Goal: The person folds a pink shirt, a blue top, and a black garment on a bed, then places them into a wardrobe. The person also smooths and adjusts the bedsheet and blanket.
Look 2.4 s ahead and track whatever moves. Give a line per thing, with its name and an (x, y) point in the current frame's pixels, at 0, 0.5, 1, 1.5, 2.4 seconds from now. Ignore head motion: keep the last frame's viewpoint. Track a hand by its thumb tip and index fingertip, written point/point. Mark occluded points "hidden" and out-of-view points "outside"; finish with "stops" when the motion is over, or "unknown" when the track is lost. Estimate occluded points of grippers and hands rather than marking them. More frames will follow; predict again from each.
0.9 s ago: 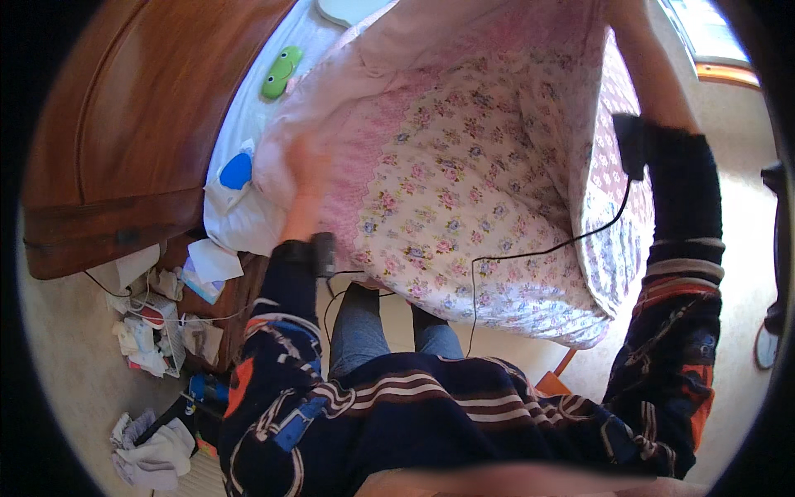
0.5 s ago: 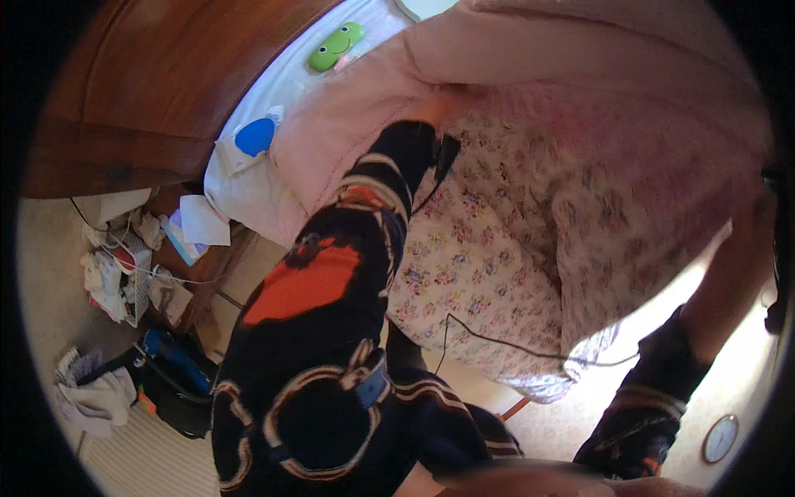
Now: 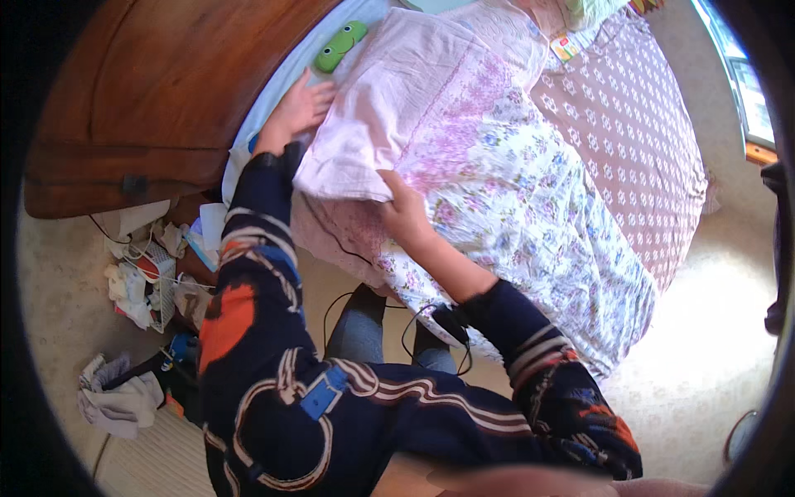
pink and white floral blanket: (478, 193) (483, 219) (489, 220) (511, 240) (524, 268)
left hand: (309, 69)/(337, 86) (308, 78)/(298, 76) (358, 67)/(342, 59) (287, 56)/(280, 50) (431, 233)/(437, 224)
right hand: (386, 199)/(377, 171) (356, 215)/(365, 185) (468, 302)/(473, 298) (484, 282)/(504, 261) (522, 310)/(532, 298)

